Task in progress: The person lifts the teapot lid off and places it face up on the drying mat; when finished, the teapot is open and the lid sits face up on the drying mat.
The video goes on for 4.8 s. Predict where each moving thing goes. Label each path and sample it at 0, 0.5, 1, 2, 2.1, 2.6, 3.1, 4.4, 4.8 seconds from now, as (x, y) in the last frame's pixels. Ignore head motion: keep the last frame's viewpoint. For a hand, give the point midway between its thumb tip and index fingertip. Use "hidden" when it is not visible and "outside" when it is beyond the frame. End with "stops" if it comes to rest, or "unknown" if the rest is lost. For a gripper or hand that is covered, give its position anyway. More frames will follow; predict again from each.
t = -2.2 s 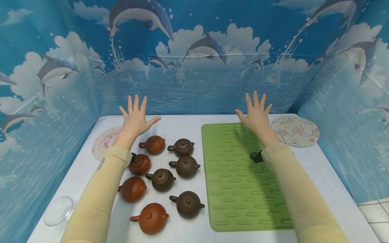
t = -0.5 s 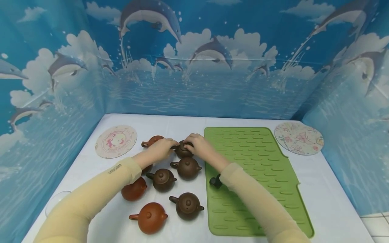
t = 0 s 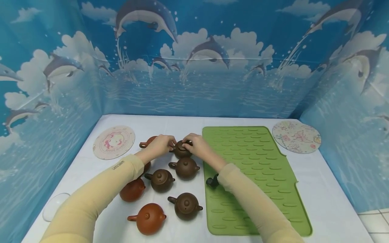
small dark brown teapot lid: (182, 144) (203, 133) (220, 135) (219, 144) stops
dark brown teapot lid: (185, 164) (185, 164) (185, 164) (185, 164) (185, 164) (185, 164) (185, 163) (223, 151) (223, 159)
left hand: (179, 147) (180, 147) (180, 147) (180, 144) (179, 144) (179, 156) (181, 162) stops
right hand: (188, 144) (211, 132) (229, 133) (230, 137) (229, 136) (200, 148) (189, 161) (230, 146) (232, 153)

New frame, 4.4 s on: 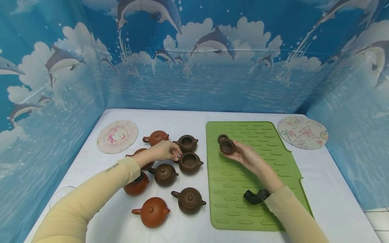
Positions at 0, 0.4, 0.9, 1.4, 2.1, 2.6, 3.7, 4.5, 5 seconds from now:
dark brown teapot lid: (227, 146) (227, 155) stops
dark brown teapot lid: (190, 198) (190, 198) (190, 198) (190, 198) (190, 198) (190, 197) (231, 169) (231, 176) (231, 175)
left hand: (185, 158) (185, 158) (185, 157) (184, 172) (185, 194) stops
right hand: (235, 141) (236, 148) (236, 147) (235, 145) (199, 189) (193, 198) (238, 166) stops

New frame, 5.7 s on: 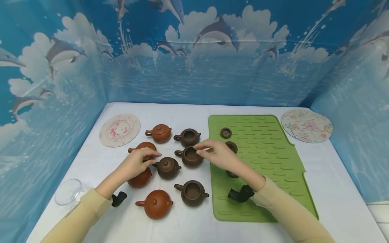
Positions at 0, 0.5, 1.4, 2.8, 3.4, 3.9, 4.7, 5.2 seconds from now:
dark brown teapot lid: (167, 164) (166, 165) (188, 141) (246, 132) stops
left hand: (164, 159) (166, 162) (166, 163) (166, 162) (161, 165) (156, 200) stops
right hand: (202, 150) (169, 162) (194, 138) (254, 124) (255, 123) (214, 156) (160, 202) (162, 197)

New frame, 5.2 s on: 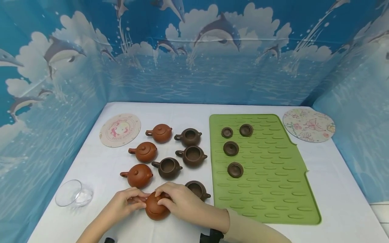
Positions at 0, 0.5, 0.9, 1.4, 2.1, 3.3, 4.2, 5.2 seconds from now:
red clay teapot lid: (157, 202) (209, 162) (253, 142) (252, 148) stops
left hand: (154, 202) (154, 203) (155, 203) (155, 202) (151, 197) (136, 170) stops
right hand: (163, 198) (217, 160) (262, 137) (262, 140) (261, 140) (142, 167) (140, 173) (143, 163)

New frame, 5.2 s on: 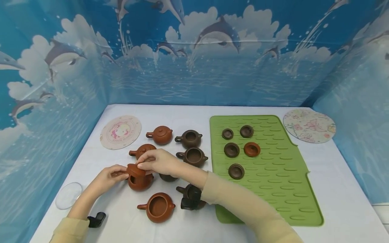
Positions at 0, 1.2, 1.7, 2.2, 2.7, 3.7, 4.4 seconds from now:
red clay teapot lid: (136, 170) (259, 170) (259, 172) stops
left hand: (136, 174) (138, 173) (138, 173) (137, 172) (135, 146) (143, 150) (143, 150)
right hand: (144, 165) (266, 163) (266, 165) (266, 162) (236, 143) (148, 149) (149, 152)

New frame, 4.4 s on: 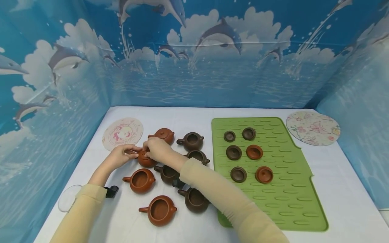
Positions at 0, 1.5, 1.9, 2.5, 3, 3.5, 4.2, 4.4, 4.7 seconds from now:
red clay teapot lid: (146, 152) (231, 121) (267, 128) (268, 135) stops
left hand: (145, 152) (146, 153) (146, 153) (146, 153) (146, 153) (146, 142) (156, 125) (158, 126) (162, 131)
right hand: (150, 154) (239, 119) (274, 125) (278, 129) (277, 129) (268, 120) (191, 116) (176, 121) (167, 130)

